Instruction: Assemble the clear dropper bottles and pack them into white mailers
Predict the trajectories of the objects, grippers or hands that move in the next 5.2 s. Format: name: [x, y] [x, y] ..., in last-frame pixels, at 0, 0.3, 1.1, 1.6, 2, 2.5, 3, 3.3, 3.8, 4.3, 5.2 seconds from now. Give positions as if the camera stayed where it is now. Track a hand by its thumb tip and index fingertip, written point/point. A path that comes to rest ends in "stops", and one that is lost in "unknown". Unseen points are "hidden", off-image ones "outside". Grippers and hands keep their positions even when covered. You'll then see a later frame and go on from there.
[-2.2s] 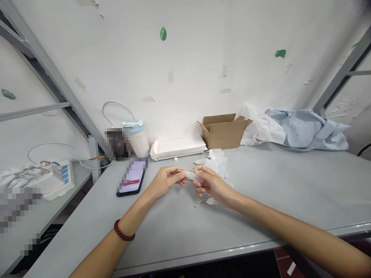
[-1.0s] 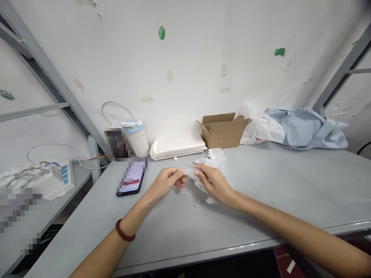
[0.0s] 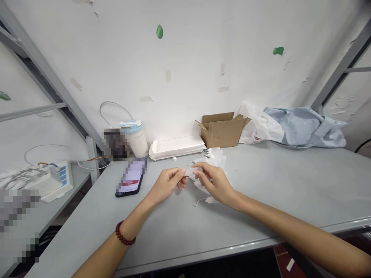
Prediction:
clear dropper bottle with white cap: [191, 173] [191, 175] [195, 164] [209, 159] [210, 160] hidden hidden hidden hidden hidden hidden
clear dropper bottle body: hidden hidden hidden [151, 194] [151, 194] [151, 194] [151, 194] [159, 185] [174, 178] [185, 167] [189, 169]
white needle-tip cap: [175, 158] [175, 158] [175, 158] hidden hidden hidden [171, 166] [166, 159] [164, 160] [175, 162] [180, 167]
left hand: [187, 170]/[187, 183] [188, 170]/[184, 186] [179, 166]/[182, 166] [177, 163]/[180, 158] [177, 162]/[180, 159] [176, 161]/[180, 165] [171, 168]/[175, 168] [167, 161]/[169, 160] [168, 160]/[167, 160] [176, 163]/[178, 161] [183, 169]/[181, 167]
right hand: [196, 171]/[192, 169] [195, 175]/[192, 175] [199, 161]/[198, 170] [206, 156]/[205, 159] [205, 158]/[203, 161] [191, 176]/[190, 179] [152, 206]/[153, 193] [148, 204]/[153, 197] [181, 191]/[176, 189] [190, 176]/[185, 179] [193, 166]/[194, 167]

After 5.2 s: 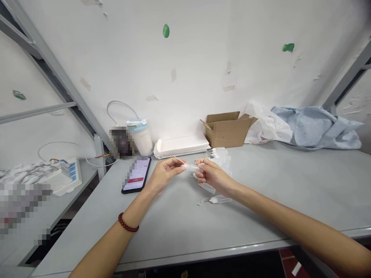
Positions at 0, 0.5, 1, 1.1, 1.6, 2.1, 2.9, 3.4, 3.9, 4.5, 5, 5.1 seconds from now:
clear dropper bottle body: [194, 168] [194, 168] [197, 169] [197, 169] [198, 170] [199, 173] [203, 177] [206, 179] [206, 181] [208, 175] [218, 164] [219, 164]
white needle-tip cap: [185, 165] [186, 167] [188, 169] [189, 169] [190, 172] [192, 175] [197, 178] [200, 181] [201, 182] [200, 178] [207, 165] [208, 165]
left hand: [188, 168]/[186, 165] [188, 165]/[189, 170] [191, 172]/[193, 171] [191, 169]/[193, 175] [194, 173]/[193, 180] [195, 172]/[195, 185] [202, 176]/[202, 191] [199, 186]/[203, 190] [203, 181]/[200, 196] [201, 180]/[199, 191] [193, 170]/[197, 178] [192, 170]/[197, 178]
right hand: [198, 165]/[199, 166] [197, 162]/[198, 166] [200, 161]/[198, 166] [200, 160]/[199, 166] [200, 159]/[198, 168] [202, 174]/[198, 170] [209, 177]/[202, 175] [207, 172]/[217, 184] [208, 176]/[203, 183] [204, 175]/[204, 179] [213, 165]/[211, 165] [214, 165]/[213, 164]

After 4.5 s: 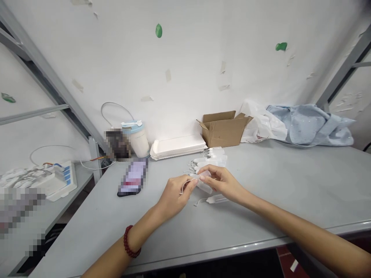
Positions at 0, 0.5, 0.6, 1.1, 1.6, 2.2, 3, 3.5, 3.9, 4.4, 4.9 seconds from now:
clear dropper bottle body: [203, 175] [214, 165] [214, 164] [214, 166] [213, 167] [213, 168] [212, 173] [211, 176] [210, 178] [208, 180] [207, 177]
white needle-tip cap: [195, 178] [203, 165] [203, 165] [203, 169] [203, 172] [203, 173] [204, 176] [204, 180] [202, 181] [201, 183] [201, 178]
left hand: [196, 181]/[194, 192] [188, 171]/[192, 179] [187, 171]/[193, 179] [193, 175]/[196, 183] [195, 176]/[198, 185] [195, 176]/[199, 186] [198, 179]/[201, 188] [199, 183]/[200, 193] [198, 184]/[199, 194] [198, 184]/[199, 194] [194, 176]/[198, 187]
right hand: [199, 176]/[200, 180] [209, 165]/[207, 165] [209, 165]/[208, 164] [210, 166]/[209, 167] [209, 167]/[208, 169] [209, 167]/[208, 169] [210, 171]/[210, 175] [209, 174]/[210, 177] [207, 177]/[207, 179] [207, 179]/[206, 181] [208, 173]/[207, 176]

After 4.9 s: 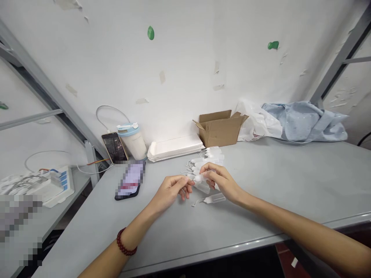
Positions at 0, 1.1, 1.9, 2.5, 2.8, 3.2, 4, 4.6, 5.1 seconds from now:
clear dropper bottle body: [203, 177] [178, 158] [173, 161] stops
white needle-tip cap: [197, 178] [172, 161] [169, 165] stops
clear dropper bottle with white cap: [202, 188] [202, 188] [199, 189] [196, 184] [196, 178] [197, 177] [197, 172] [196, 173] [195, 176]
left hand: [190, 177]/[195, 188] [169, 164]/[171, 168] [172, 170]/[172, 173] [183, 174]/[185, 173] [181, 170]/[185, 174] [182, 169]/[182, 179] [183, 170]/[181, 183] [184, 171]/[182, 184] [185, 174]/[183, 187]
right hand: [205, 173]/[203, 176] [199, 188]/[195, 177] [201, 191]/[198, 184] [199, 189]/[198, 178] [200, 182]/[200, 174] [201, 177]/[200, 173] [201, 167]/[203, 177] [200, 168]/[204, 180] [199, 171]/[207, 184]

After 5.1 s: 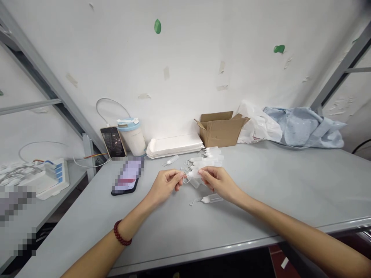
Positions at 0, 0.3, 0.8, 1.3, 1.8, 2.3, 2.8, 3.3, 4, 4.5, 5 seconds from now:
clear dropper bottle with white cap: [196, 175] [195, 177] [195, 179] [195, 175] [195, 179] [192, 174] [174, 161] stops
clear dropper bottle with white cap: [194, 183] [194, 183] [194, 183] [194, 183] [194, 183] [194, 183] [194, 183] [191, 183] [194, 172] [198, 170] [198, 170]
left hand: [185, 173]/[182, 185] [186, 174]/[183, 187] [188, 177]/[184, 190] [182, 168]/[183, 177] [188, 178]/[185, 186] [182, 172]/[177, 180] [165, 161]/[164, 168] [166, 168]/[164, 175] [181, 171]/[185, 176] [185, 174]/[185, 178] [187, 175]/[186, 178]
right hand: [199, 170]/[206, 183] [198, 173]/[206, 186] [199, 175]/[207, 188] [198, 170]/[208, 184] [198, 174]/[207, 186] [194, 177]/[192, 171] [194, 189]/[190, 184] [193, 194]/[192, 193] [200, 173]/[197, 170] [204, 165]/[202, 163] [203, 166]/[201, 165]

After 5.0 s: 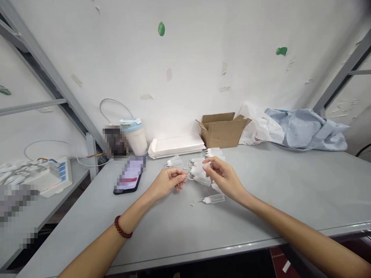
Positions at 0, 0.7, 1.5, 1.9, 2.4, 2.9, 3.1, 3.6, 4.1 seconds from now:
clear dropper bottle with white cap: [200, 170] [200, 170] [198, 174] [197, 175] [197, 176] [197, 173] [198, 176] [197, 177] [177, 162]
left hand: [188, 176]/[187, 179] [188, 173]/[186, 179] [187, 178]/[186, 183] [186, 178]/[186, 183] [187, 178]/[187, 183] [186, 172]/[186, 181] [189, 177]/[186, 186] [189, 180]/[186, 188] [171, 164]/[169, 170]
right hand: [205, 166]/[202, 166] [204, 166]/[203, 165] [202, 172]/[202, 172] [201, 176]/[202, 174] [200, 177]/[202, 175] [201, 172]/[203, 171] [200, 175]/[203, 174] [198, 178]/[201, 177] [202, 179]/[201, 177]

